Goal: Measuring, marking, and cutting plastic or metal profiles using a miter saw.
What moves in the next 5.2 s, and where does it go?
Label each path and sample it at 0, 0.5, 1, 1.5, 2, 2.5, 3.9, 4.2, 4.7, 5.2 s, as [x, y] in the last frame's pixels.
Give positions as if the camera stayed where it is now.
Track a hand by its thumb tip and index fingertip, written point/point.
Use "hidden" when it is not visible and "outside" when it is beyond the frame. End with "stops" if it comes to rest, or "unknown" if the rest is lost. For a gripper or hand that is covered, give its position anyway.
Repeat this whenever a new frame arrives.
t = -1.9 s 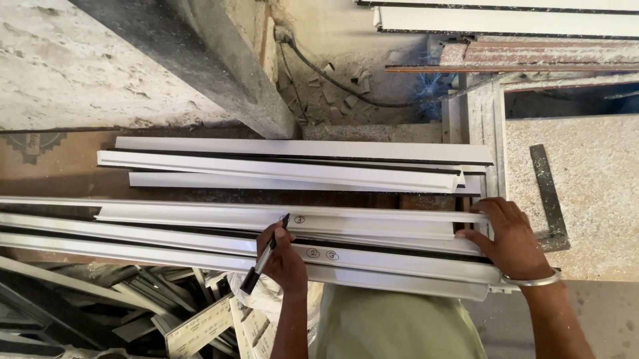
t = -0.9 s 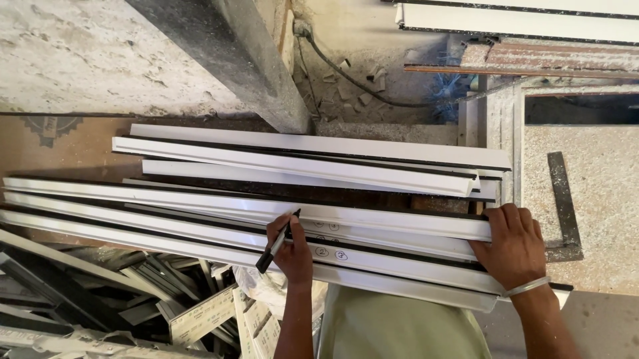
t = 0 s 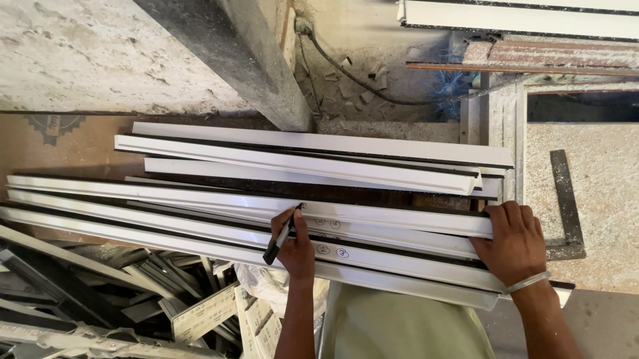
black marker pen: [283, 235] [296, 240] [297, 238] [300, 237] [288, 244] [285, 262] [290, 234] [293, 230] [297, 235] [302, 232]
white profile with black seal: [296, 164] [296, 164] [296, 164] [296, 164] [296, 164] [293, 173] [312, 202] [312, 201] [314, 202] [318, 200]
left hand: [298, 216]/[295, 213] [312, 220]/[307, 215] [314, 218]/[309, 214] [316, 218]/[311, 212] [305, 224]/[298, 217] [297, 236]/[290, 230] [306, 213]/[302, 208] [309, 211]/[304, 206] [312, 214]/[310, 210] [319, 211]/[317, 206]
right hand: [474, 238]/[488, 210] [474, 237]/[488, 210] [473, 237]/[489, 210] [472, 237]/[488, 210] [485, 205]/[498, 191] [422, 210]/[427, 181] [438, 238]/[443, 210] stops

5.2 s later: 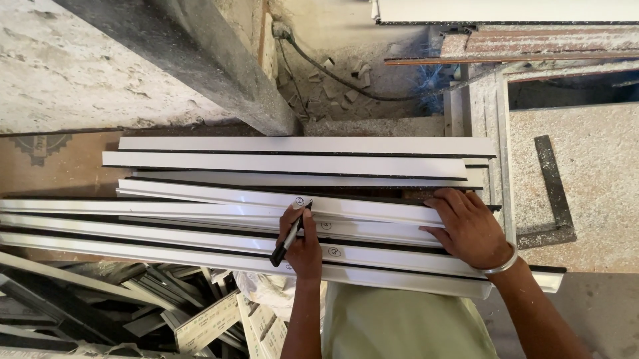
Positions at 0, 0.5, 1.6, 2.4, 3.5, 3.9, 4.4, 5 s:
black marker pen: [291, 235] [292, 234] [286, 254] [279, 263] [279, 238] [281, 237] stops
white profile with black seal: [302, 202] [302, 203] [292, 240] stops
white profile with black seal: [285, 164] [285, 164] [281, 163] [288, 200] [296, 204] stops
left hand: [306, 213]/[303, 209] [306, 214]/[302, 209] [298, 229]/[291, 225] [289, 237]/[283, 233] [291, 215]/[288, 210] [293, 215]/[289, 210] [301, 216]/[297, 211] [303, 215]/[300, 211]
right hand: [425, 229]/[430, 201] [424, 229]/[429, 200] [411, 190]/[422, 160] [431, 209]/[435, 206] [406, 234]/[423, 207] stops

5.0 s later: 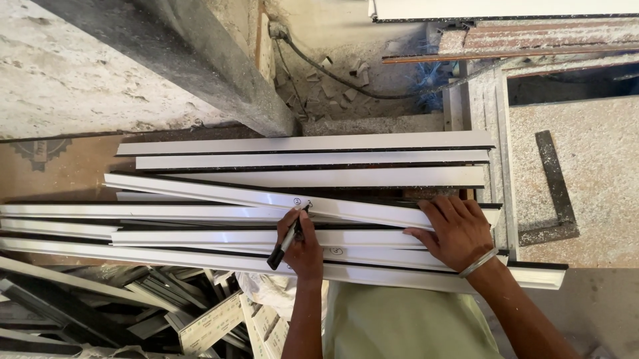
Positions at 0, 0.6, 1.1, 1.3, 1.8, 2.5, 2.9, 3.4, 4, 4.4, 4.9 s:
black marker pen: [288, 237] [284, 241] [289, 237] [288, 236] [255, 279] [277, 256] [274, 256] [275, 252] [275, 235] [279, 235] [280, 231]
white profile with black seal: [299, 201] [300, 203] [299, 205] [300, 204] [276, 214] [267, 242] stops
white profile with black seal: [310, 177] [310, 177] [310, 177] [310, 177] [310, 177] [304, 180] [300, 179] [300, 184] [326, 207] stops
left hand: [304, 215]/[301, 211] [300, 217]/[296, 212] [305, 214]/[300, 208] [303, 213]/[299, 208] [267, 251]/[260, 244] [289, 229]/[283, 224] [289, 229]/[283, 223] [292, 226]/[286, 220] [291, 212]/[289, 210] stops
right hand: [408, 230]/[424, 205] [410, 232]/[424, 205] [409, 231]/[425, 204] [410, 230]/[425, 204] [416, 236]/[433, 211] [422, 191]/[426, 169] [400, 195]/[409, 169] [400, 197]/[407, 175] [405, 228]/[406, 199] [402, 232]/[407, 201] [401, 231]/[408, 202]

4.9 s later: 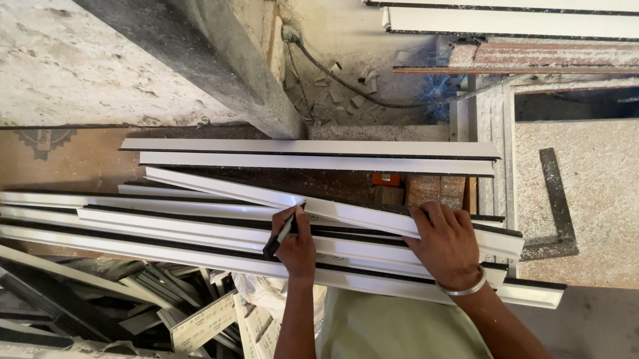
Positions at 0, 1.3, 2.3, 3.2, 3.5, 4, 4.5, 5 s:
black marker pen: [284, 231] [295, 232] [281, 239] [300, 235] [289, 241] [286, 233] [285, 225] [288, 224]
white profile with black seal: [332, 210] [334, 208] [334, 207] [287, 224] stops
white profile with black seal: [310, 148] [310, 148] [310, 148] [301, 147] [301, 155] [318, 195] stops
left hand: [299, 210]/[298, 208] [311, 210]/[308, 207] [300, 214]/[297, 212] [315, 211]/[310, 205] [307, 217]/[301, 211] [303, 211]/[298, 207] [300, 202]/[299, 199] [304, 201]/[301, 199]
right hand: [404, 239]/[413, 210] [406, 235]/[415, 207] [407, 234]/[414, 207] [403, 149]/[416, 130] [415, 168]/[411, 151] [408, 225]/[409, 188] stops

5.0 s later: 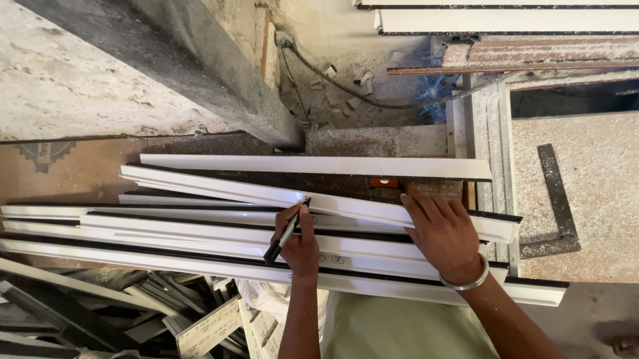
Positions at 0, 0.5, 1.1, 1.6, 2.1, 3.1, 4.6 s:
black marker pen: [287, 232] [297, 237] [302, 235] [303, 237] [276, 266] [281, 237] [288, 231]
white profile with black seal: [318, 201] [319, 200] [319, 199] [317, 201] [290, 224] [303, 213] [303, 213]
white profile with black seal: [315, 165] [315, 165] [315, 165] [315, 165] [315, 165] [323, 200] [325, 196]
left hand: [302, 209]/[299, 206] [312, 210]/[310, 209] [318, 211]/[315, 209] [319, 211]/[317, 209] [288, 236]/[281, 232] [296, 211]/[291, 207] [302, 206]/[300, 204]
right hand: [408, 229]/[407, 195] [409, 224]/[408, 192] [409, 226]/[406, 192] [409, 226]/[406, 192] [400, 244]/[406, 210] [404, 219]/[404, 189] [402, 217]/[402, 189]

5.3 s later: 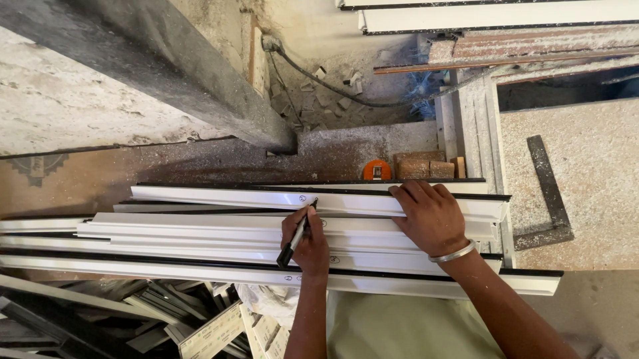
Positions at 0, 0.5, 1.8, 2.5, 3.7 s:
black marker pen: [297, 234] [299, 235] [307, 244] [409, 275] outside
long white profile with black seal: hidden hidden [300, 227] [341, 218] hidden
long white profile with black seal: [243, 275] [243, 275] [275, 254] [315, 245] hidden
left hand: [312, 212]/[306, 211] [312, 210]/[308, 209] [317, 238]/[300, 222] [425, 265]/[418, 248] outside
right hand: [398, 218]/[395, 189] [398, 216]/[395, 187] [447, 244]/[454, 210] [477, 305]/[482, 296] outside

